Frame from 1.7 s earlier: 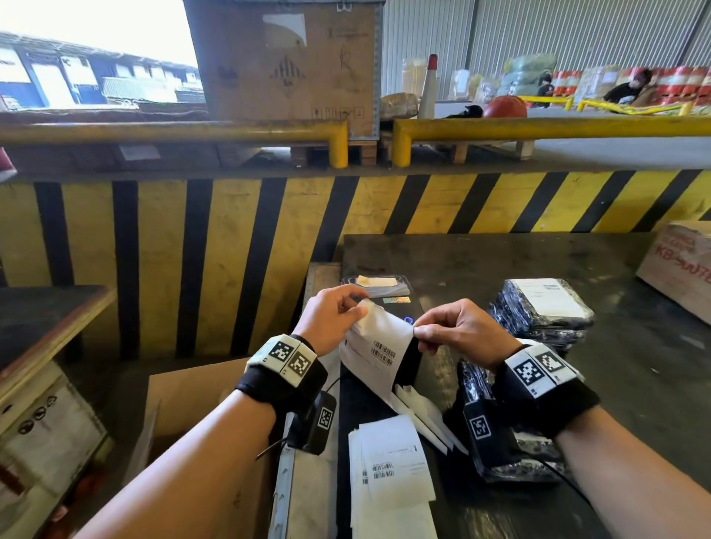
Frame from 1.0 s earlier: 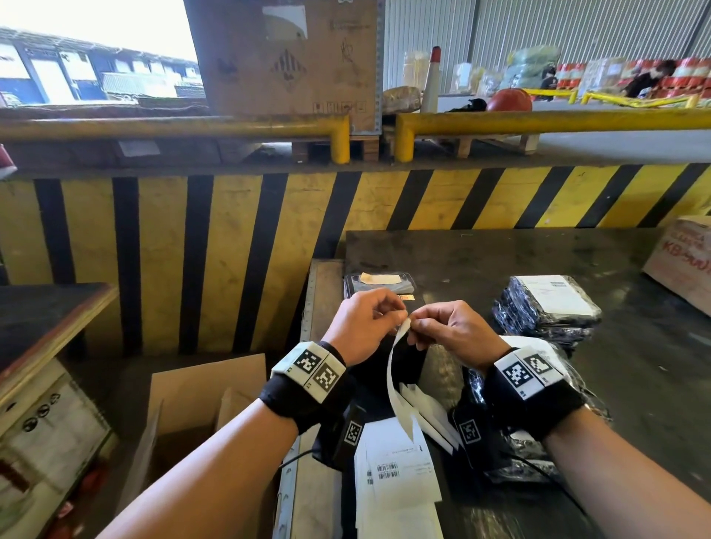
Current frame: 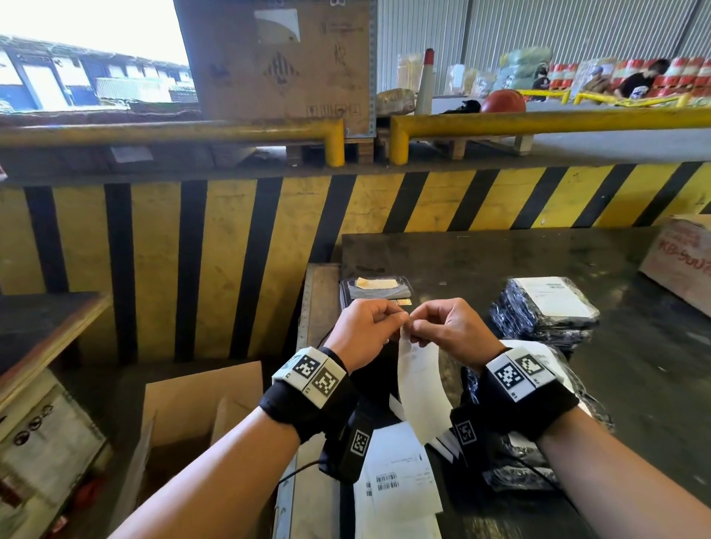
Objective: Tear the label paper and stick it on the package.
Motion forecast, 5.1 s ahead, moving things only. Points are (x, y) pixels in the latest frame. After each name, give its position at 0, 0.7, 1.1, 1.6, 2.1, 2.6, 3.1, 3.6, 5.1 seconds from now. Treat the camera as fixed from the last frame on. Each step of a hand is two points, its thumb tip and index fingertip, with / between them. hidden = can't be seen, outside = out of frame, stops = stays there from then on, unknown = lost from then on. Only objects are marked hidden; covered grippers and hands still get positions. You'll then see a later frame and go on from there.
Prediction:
white shipping label: (421, 386) (420, 365) (412, 354) (321, 329) (266, 392) (338, 389) (466, 346) (582, 282) (552, 294)
label backing paper: hidden hidden (416, 354) (412, 320) (408, 381) (418, 416) hidden hidden hidden
left hand: (406, 311)/(410, 315) (397, 307)/(401, 306) (372, 311)/(379, 307) (268, 327)/(272, 323) (267, 337)/(273, 332) (318, 328)/(327, 326) (445, 273)/(453, 281) (541, 275)/(530, 268) (527, 286)/(523, 280)
right hand: (407, 325)/(403, 330) (404, 310)/(407, 310) (409, 320)/(410, 316) (462, 306)/(462, 304) (413, 355)/(412, 350) (402, 360)/(402, 362) (470, 322)/(469, 318) (615, 268)/(614, 264) (570, 288)/(567, 283)

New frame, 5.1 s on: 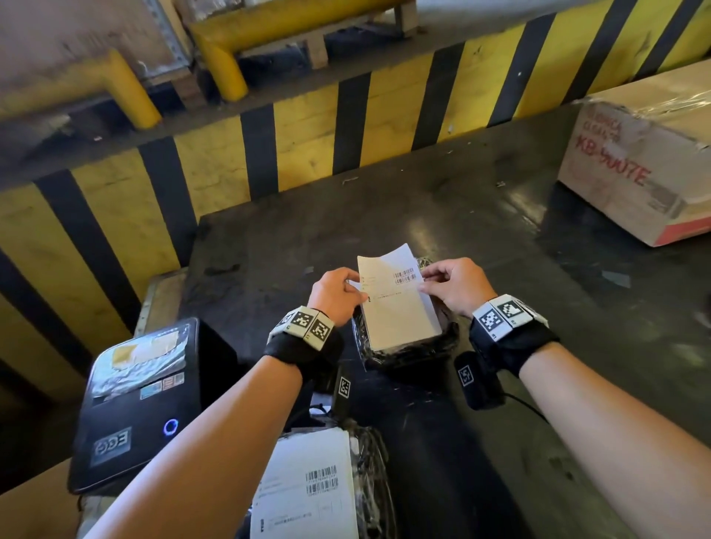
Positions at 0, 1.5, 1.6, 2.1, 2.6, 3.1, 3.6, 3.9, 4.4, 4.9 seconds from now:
white shipping label: (398, 298) (394, 312) (392, 310) (389, 308) (391, 309) (391, 309) (391, 310) (386, 306) (386, 307) (391, 310)
left hand: (362, 293)/(361, 281) (384, 340)/(384, 298) (385, 340)/(385, 296) (374, 344)/(377, 301) (368, 348)/(374, 307) (367, 347)/(370, 303) (376, 344)/(370, 298) stops
right hand: (419, 285)/(419, 274) (378, 280)/(385, 285) (385, 272)/(395, 274) (406, 266)/(417, 261) (393, 274)/(406, 274) (400, 287)/(406, 284) (402, 290)/(403, 283) (398, 319)/(395, 301) (392, 337)/(388, 316) (400, 372)/(386, 337)

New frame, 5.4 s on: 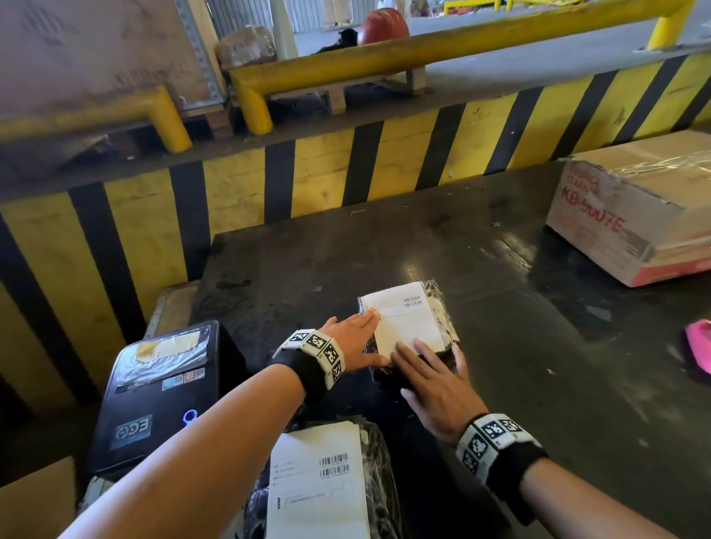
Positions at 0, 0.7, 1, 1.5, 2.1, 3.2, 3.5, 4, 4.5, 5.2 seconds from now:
white shipping label: (403, 320) (404, 319) (401, 322) (391, 333) (495, 464) (484, 513) outside stops
black plastic-wrapped package: (409, 326) (406, 324) (405, 327) (400, 336) (506, 467) (491, 526) outside stops
left hand: (386, 359)/(378, 310) (386, 360)/(375, 313) (383, 365)/(368, 328) (372, 359)/(360, 317) outside/(354, 458) outside/(352, 485) outside/(317, 490) outside outside outside
right hand: (407, 397)/(401, 366) (410, 332)/(449, 302) (409, 334)/(451, 314) (406, 330)/(445, 302) (517, 444)/(555, 395) (500, 498)/(504, 448) (436, 441)/(449, 388) outside outside outside

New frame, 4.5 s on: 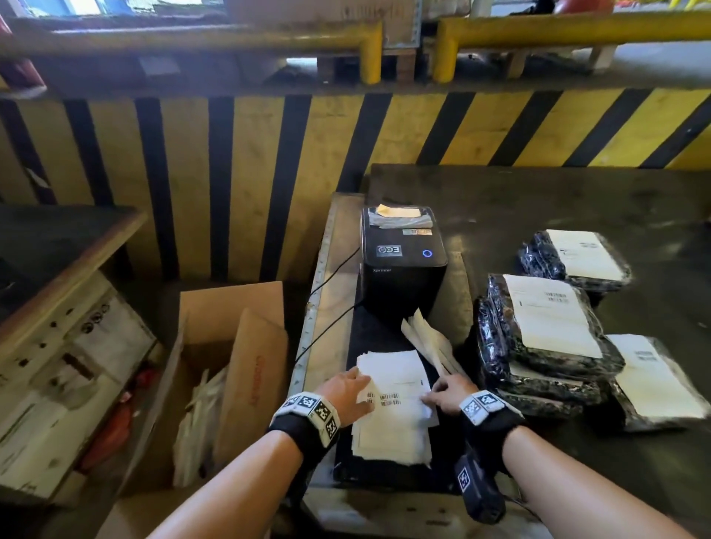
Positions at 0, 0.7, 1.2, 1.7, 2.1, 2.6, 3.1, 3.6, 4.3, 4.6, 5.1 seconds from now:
white shipping label: (394, 391) (427, 304) (417, 278) (431, 266) (426, 268) (438, 276) (478, 303) (453, 277) (350, 205) (326, 258) (343, 324)
label backing paper: hidden hidden hidden hidden hidden hidden (484, 306) (459, 281) (494, 213) (493, 242) (427, 333)
left hand: (373, 404)/(367, 384) (412, 293)/(414, 297) (414, 232)/(424, 214) (422, 223)/(433, 205) (413, 226)/(423, 207) (452, 228)/(448, 234) (438, 237)/(444, 239) (420, 220)/(430, 217) (282, 195)/(291, 194) (288, 220)/(297, 217) (314, 278)/(320, 278)
right hand: (418, 398)/(430, 399) (449, 303)/(450, 294) (475, 254)/(468, 256) (495, 250)/(484, 263) (483, 250)/(473, 260) (452, 243)/(448, 251) (457, 252)/(454, 260) (438, 233)/(441, 226) (557, 213)/(562, 205) (498, 225)/(501, 213) (426, 311)/(428, 317)

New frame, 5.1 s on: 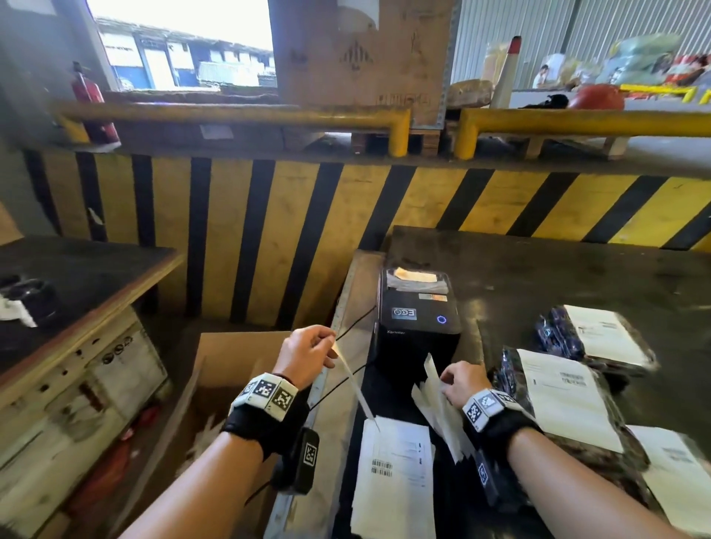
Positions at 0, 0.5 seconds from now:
white shipping label: (353, 385) (382, 372)
left hand: (330, 336)/(336, 336) (370, 301)/(375, 306)
right hand: (437, 379)/(439, 386) (410, 341)/(415, 343)

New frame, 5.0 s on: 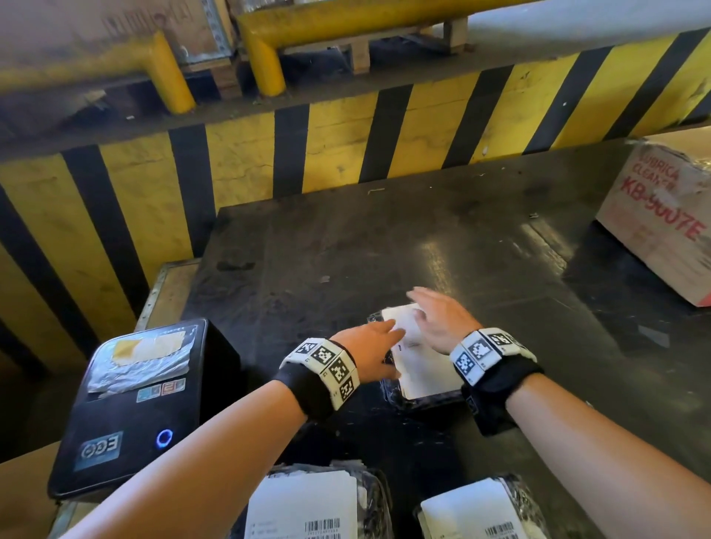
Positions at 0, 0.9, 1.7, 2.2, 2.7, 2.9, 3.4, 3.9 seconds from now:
left hand: (399, 371)/(405, 326) (392, 405)/(395, 338) (393, 407)/(394, 338) (394, 405)/(394, 338) (409, 402)/(404, 334) (408, 403)/(404, 334) (399, 409)/(403, 333) (399, 404)/(404, 331)
right hand: (415, 308)/(408, 288) (429, 318)/(426, 302) (432, 343)/(419, 325) (432, 352)/(431, 327) (435, 362)/(435, 333) (432, 345)/(439, 333) (443, 356)/(445, 340) (446, 375)/(439, 353)

